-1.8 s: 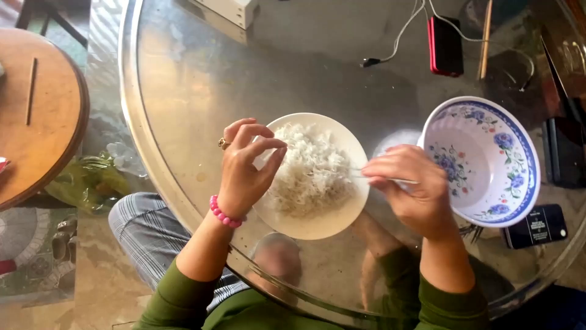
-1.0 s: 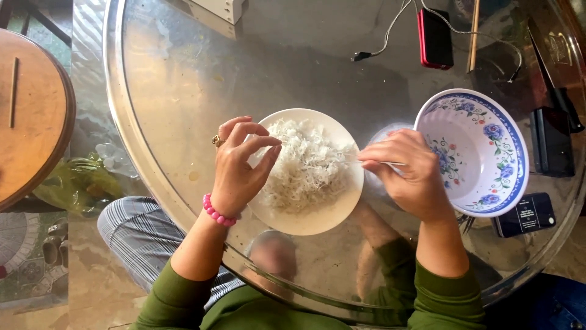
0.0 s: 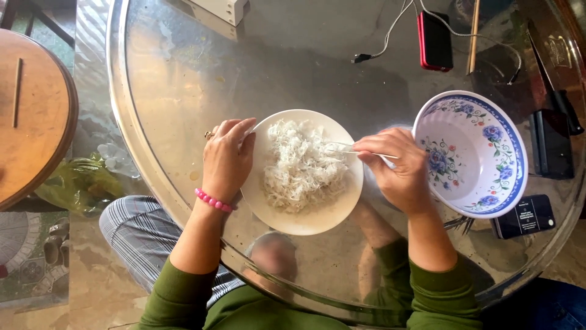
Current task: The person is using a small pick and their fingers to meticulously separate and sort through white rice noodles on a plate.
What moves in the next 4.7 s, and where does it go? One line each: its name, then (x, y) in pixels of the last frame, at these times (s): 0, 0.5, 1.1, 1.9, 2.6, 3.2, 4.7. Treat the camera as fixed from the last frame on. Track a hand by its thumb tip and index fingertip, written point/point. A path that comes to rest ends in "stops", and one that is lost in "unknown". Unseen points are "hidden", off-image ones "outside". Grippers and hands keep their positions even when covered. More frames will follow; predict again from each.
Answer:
metal tweezers: (361, 153) (350, 161) (354, 158) (358, 158) (346, 164) (353, 155) (334, 148)
white plate: (302, 172) (299, 175) (301, 186) stops
pile of white rice noodles: (304, 166) (302, 168) (305, 179) stops
left hand: (250, 135)/(254, 121) (250, 140)/(256, 127) (254, 145)/(262, 132) (257, 147)/(265, 134) stops
right hand: (356, 153)/(354, 150) (342, 162)/(339, 161) (346, 158)/(347, 157) (351, 158)/(353, 157) (335, 166)/(331, 164) (346, 155)/(347, 154) (325, 148)/(327, 148)

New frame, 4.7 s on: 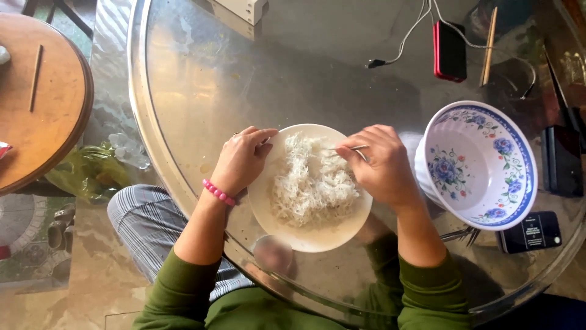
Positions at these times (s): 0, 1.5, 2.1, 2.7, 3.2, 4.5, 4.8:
metal tweezers: (345, 149) (340, 150) (339, 153) (349, 152) (343, 153) (336, 159) (359, 150)
right hand: (337, 149)/(338, 148) (334, 152)/(335, 150) (335, 155)/(335, 152) (347, 149)/(348, 150) (335, 152)/(336, 151) (330, 160)/(330, 157) (350, 151)/(350, 149)

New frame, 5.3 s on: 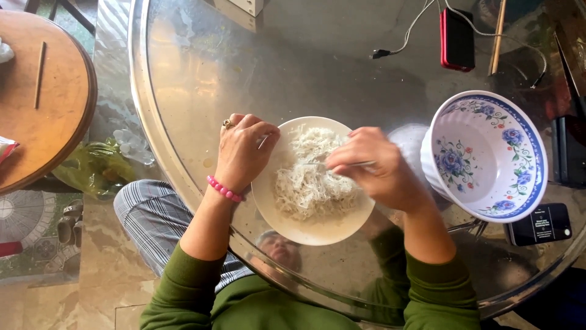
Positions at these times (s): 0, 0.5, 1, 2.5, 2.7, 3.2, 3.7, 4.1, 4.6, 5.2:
metal tweezers: (342, 164) (363, 145) (345, 152) (327, 161) (339, 153) (344, 149) (329, 150) (328, 153) (373, 140) (358, 144)
left hand: (276, 136)/(277, 136) (274, 135)/(277, 134) (274, 135)/(278, 133) (277, 135)/(275, 135) (277, 136)/(276, 135) (274, 132)/(276, 132) (289, 144)/(289, 137) (308, 154)/(310, 145) (293, 144)/(295, 141) (285, 139)/(287, 137)
right hand: (334, 172)/(328, 170) (355, 147)/(353, 145) (338, 152)/(336, 151) (320, 161)/(317, 156) (330, 153)/(328, 148) (335, 150)/(333, 147) (324, 150)/(321, 147) (322, 154)/(319, 151) (366, 136)/(368, 138) (349, 144)/(347, 144)

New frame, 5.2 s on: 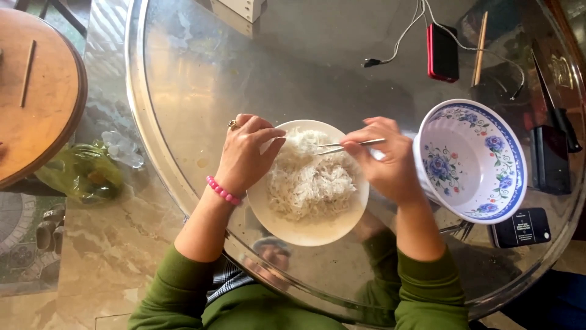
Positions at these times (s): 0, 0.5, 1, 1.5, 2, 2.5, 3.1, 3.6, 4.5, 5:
metal tweezers: (352, 145) (348, 146) (347, 150) (352, 148) (340, 156) (348, 154) (343, 152) (359, 155) (370, 160) (348, 160)
left hand: (281, 140)/(282, 138) (282, 138)/(282, 138) (288, 144)/(287, 140) (289, 147)/(288, 140) (308, 154)/(282, 152) (307, 155)/(282, 153) (294, 146)/(291, 142) (292, 144)/(291, 143) (301, 154)/(299, 153) (299, 152)/(297, 151)
right hand: (343, 145)/(342, 144) (339, 146)/(339, 146) (337, 151)/(336, 149) (342, 148)/(341, 147) (330, 157)/(327, 153) (335, 154)/(336, 152) (331, 153)/(330, 149) (347, 157)/(348, 151) (354, 165)/(355, 159) (333, 164)/(334, 159)

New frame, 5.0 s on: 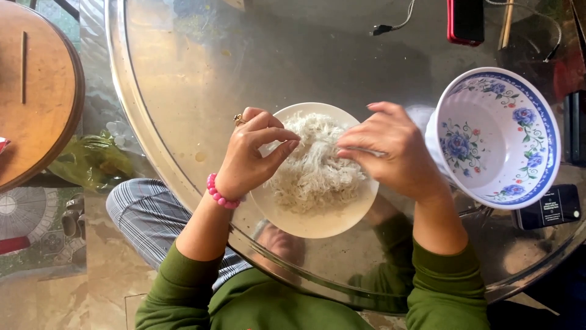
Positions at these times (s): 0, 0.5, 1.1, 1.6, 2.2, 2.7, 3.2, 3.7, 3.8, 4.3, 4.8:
metal tweezers: (353, 149) (345, 169) (380, 148) (351, 155) (384, 146) (377, 153) (364, 160) (394, 156) (380, 157) (369, 141) (342, 142)
left hand: (298, 142)/(296, 141) (297, 140)/(296, 139) (295, 138)/(296, 139) (297, 140)/(296, 138) (296, 140)/(296, 141) (297, 140)/(295, 143) (299, 142)/(297, 142) (299, 140)/(297, 141) (298, 141)/(296, 142) (294, 138)/(295, 138) (288, 132)/(289, 133)
right hand: (336, 154)/(337, 149) (331, 183)/(329, 174) (356, 154)/(360, 148) (335, 157)/(335, 155) (363, 154)/(369, 146) (354, 163)/(359, 156) (346, 169)/(344, 164) (371, 164)/(376, 160) (362, 168)/(364, 162) (349, 144)/(353, 141) (324, 145)/(327, 142)

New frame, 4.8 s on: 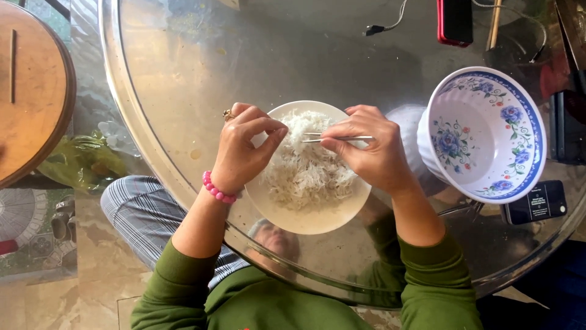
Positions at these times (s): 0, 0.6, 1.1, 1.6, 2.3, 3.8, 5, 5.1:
metal tweezers: (337, 138) (372, 150) (360, 145) (357, 149) (354, 141) (346, 138) (340, 162) (341, 156)
left hand: (285, 129)/(286, 130) (273, 116)/(277, 119) (273, 115)/(277, 117) (277, 117)/(281, 119) (292, 135)/(292, 124) (281, 122)/(283, 120) stops
right hand: (320, 141)/(322, 138) (358, 150)/(361, 149) (348, 144)/(349, 143) (341, 146)/(341, 146) (335, 138)/(338, 136) (331, 141)/(335, 135) (322, 169)/(322, 162) (323, 159)/(326, 154)

